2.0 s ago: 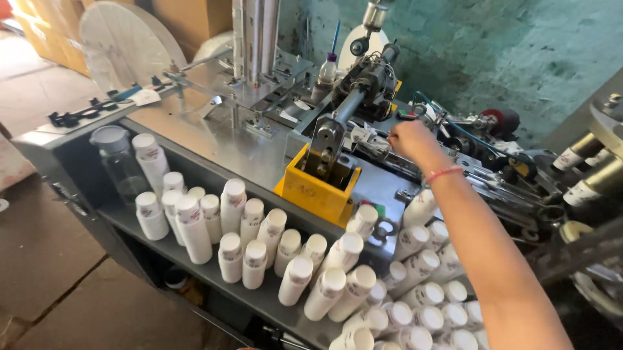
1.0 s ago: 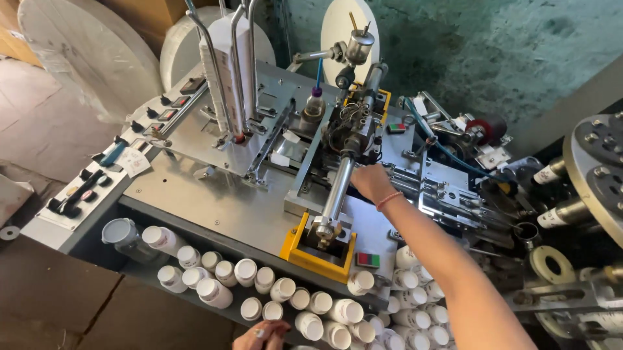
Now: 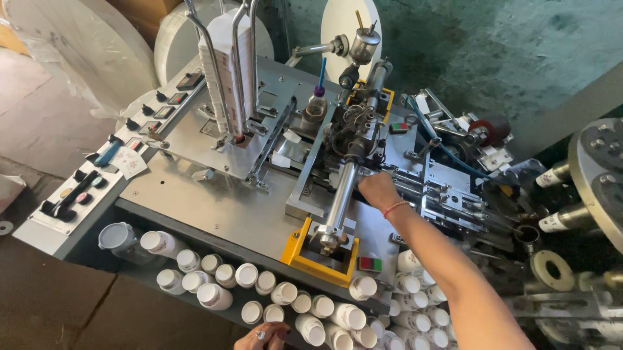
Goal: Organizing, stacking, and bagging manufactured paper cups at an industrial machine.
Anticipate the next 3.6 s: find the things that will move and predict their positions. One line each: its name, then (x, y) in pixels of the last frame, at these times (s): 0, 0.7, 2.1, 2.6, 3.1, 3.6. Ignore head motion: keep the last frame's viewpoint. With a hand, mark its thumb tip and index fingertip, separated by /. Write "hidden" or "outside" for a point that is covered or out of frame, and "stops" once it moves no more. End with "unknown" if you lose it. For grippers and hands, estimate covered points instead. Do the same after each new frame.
flat printed paper cup blank: (364, 174) (358, 302) (293, 306) (319, 300) hidden hidden
flat printed paper cup blank: hidden hidden (386, 184) (335, 311) hidden hidden
left hand: (278, 327)/(281, 326) (326, 318)/(325, 304) (296, 308)/(295, 297) (332, 312)/(335, 303) unknown
right hand: (365, 186)/(367, 188) (393, 301)/(393, 303) (405, 204)/(405, 207) (358, 287)/(358, 284) (344, 174)/(346, 174) (393, 200)/(393, 196)

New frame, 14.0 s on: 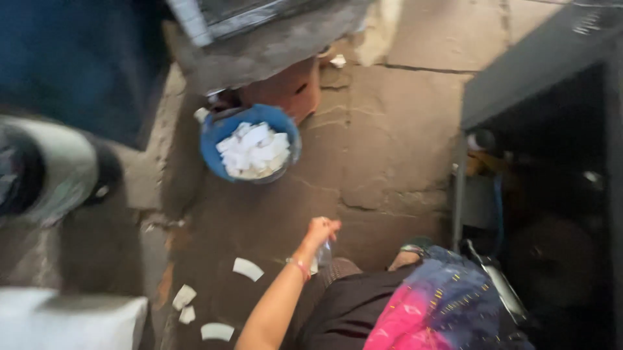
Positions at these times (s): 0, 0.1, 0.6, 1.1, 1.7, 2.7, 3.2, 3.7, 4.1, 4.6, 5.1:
clear plastic bag: (323, 255) (332, 256) (380, 299) outside hidden hidden outside outside outside outside outside
left hand: (340, 222)/(336, 227) (350, 227)/(346, 233) (452, 280)/(449, 273) outside outside unknown

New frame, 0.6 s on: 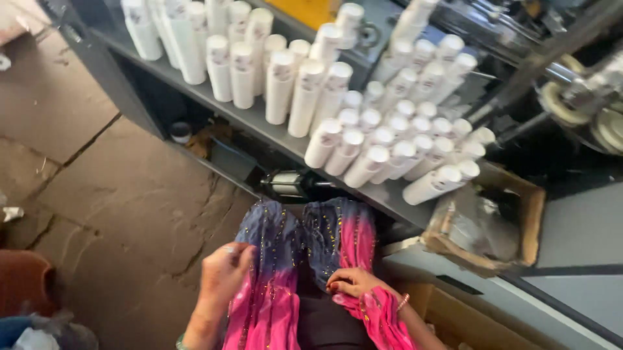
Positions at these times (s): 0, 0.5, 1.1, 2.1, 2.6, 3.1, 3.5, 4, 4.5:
stack of white printed paper cups: hidden outside outside (467, 185) (391, 205) (421, 201) (421, 215) (419, 205) (413, 198)
clear plastic bag: (252, 305) (315, 286) hidden hidden (366, 233) (364, 254) (371, 257) (369, 250) (371, 247)
left hand: (248, 247)/(246, 244) (338, 254)/(333, 250) (332, 247)/(330, 246) unknown
right hand: (334, 286)/(330, 287) (393, 211)/(387, 205) (385, 210)/(382, 203) unknown

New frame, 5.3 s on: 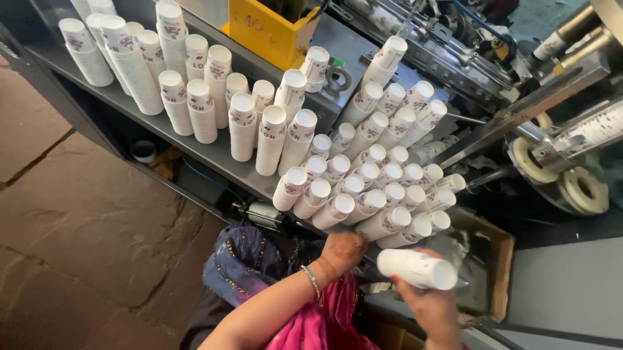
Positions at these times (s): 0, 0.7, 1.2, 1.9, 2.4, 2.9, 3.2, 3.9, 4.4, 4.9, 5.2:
stack of white printed paper cups: (417, 268) (351, 224) stops
stack of white printed paper cups: (594, 128) (594, 128) outside outside (340, 272) (402, 231) (377, 228) (419, 234) (457, 184) (453, 96) (494, 116)
clear plastic bag: (354, 282) (317, 289) (307, 272) (316, 280) (332, 310) (337, 283) (338, 280) (333, 280) (332, 297) stops
left hand: (366, 242)/(358, 247) (314, 249)/(309, 251) (301, 251)/(297, 243) (307, 245)/(303, 253) (315, 251)/(326, 261) (340, 237)/(339, 251) (345, 237)/(341, 247) (343, 239)/(335, 251) (324, 256)/(319, 262) (317, 253)/(318, 256) (318, 253)/(319, 255)
right hand: (394, 278)/(415, 252) (352, 244)/(360, 234) outside (598, 198)/(621, 130) (351, 296)/(351, 260) (364, 241)/(379, 219) (356, 238)/(368, 225) (377, 241)/(389, 215) (426, 195)/(438, 176) (431, 111)/(457, 92) (453, 138)/(475, 117)

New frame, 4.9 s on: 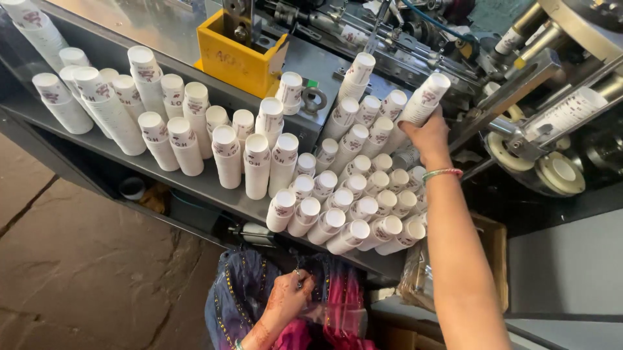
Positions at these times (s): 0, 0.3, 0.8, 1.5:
stack of white printed paper cups: (421, 105) (459, 122) (362, 266) (368, 257)
clear plastic bag: (333, 316) (333, 318) (341, 314) (365, 316)
left hand: (311, 279)/(312, 281) (312, 279)/(314, 280) (329, 271)/(328, 270) (360, 269)/(346, 275)
right hand: (401, 123)/(423, 102) (424, 150)/(442, 127) (349, 279)/(361, 263) (379, 266)/(393, 245)

